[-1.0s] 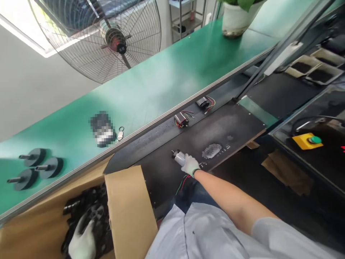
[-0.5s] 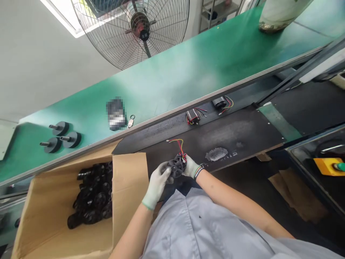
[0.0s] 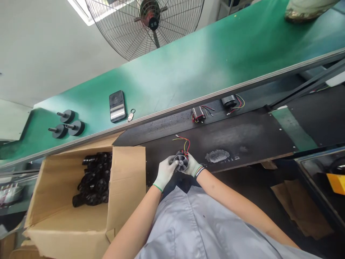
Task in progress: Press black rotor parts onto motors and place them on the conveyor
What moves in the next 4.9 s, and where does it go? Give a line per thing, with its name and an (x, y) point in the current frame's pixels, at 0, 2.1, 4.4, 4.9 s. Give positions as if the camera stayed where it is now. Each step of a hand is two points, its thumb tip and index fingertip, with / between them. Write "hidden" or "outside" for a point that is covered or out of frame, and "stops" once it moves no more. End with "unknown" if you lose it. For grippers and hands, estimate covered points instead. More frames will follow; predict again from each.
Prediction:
grey cylindrical motor with wires: (183, 159) (185, 150) hidden (193, 104)
black plastic rotor: (181, 163) (185, 152) hidden (198, 112)
grey cylindrical motor with wires: (198, 114) (198, 114) (198, 114) (233, 107)
left hand: (178, 161)/(179, 158) (190, 146)/(193, 148) unknown
right hand: (182, 152)/(180, 156) (192, 145)/(186, 147) unknown

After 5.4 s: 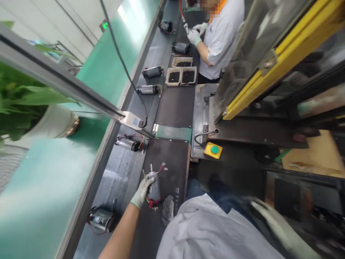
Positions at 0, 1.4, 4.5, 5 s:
grey cylindrical motor with wires: (154, 187) (239, 217) (225, 200) (225, 188)
flat green applicator stick: hidden hidden outside (339, 175)
left hand: (156, 176)/(156, 174) (302, 202)/(288, 199) (286, 188)/(275, 190) (282, 185)/(264, 173)
right hand: (246, 195)/(239, 187) (311, 147)/(306, 147) outside (333, 171)/(321, 170)

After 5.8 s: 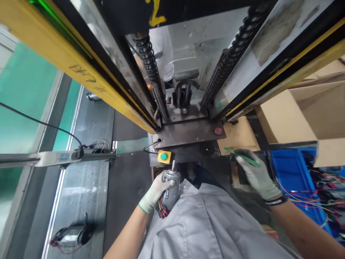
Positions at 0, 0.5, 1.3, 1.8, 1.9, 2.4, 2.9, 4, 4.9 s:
grey cylindrical motor with wires: (170, 190) (199, 184) (223, 182) (219, 184) (216, 184) (224, 180) (229, 179) (212, 186) (226, 150)
flat green applicator stick: (243, 157) (235, 159) (225, 161) (257, 162) (261, 159) (265, 154) (272, 153) (244, 132) (234, 132)
left hand: (175, 182)/(176, 175) (195, 175)/(190, 171) (223, 175)/(215, 166) (215, 177)/(210, 170) (215, 176)/(209, 170) (216, 172)/(207, 169) (223, 173)/(215, 170) (211, 178)/(203, 171) (232, 164)/(228, 131)

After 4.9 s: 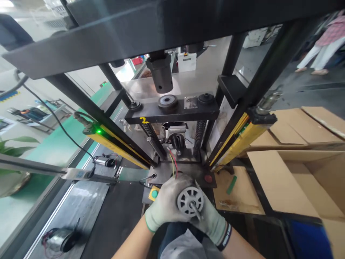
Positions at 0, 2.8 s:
grey cylindrical motor with wires: (189, 201) (181, 140)
right hand: (192, 186)/(181, 190) (314, 185)/(312, 188)

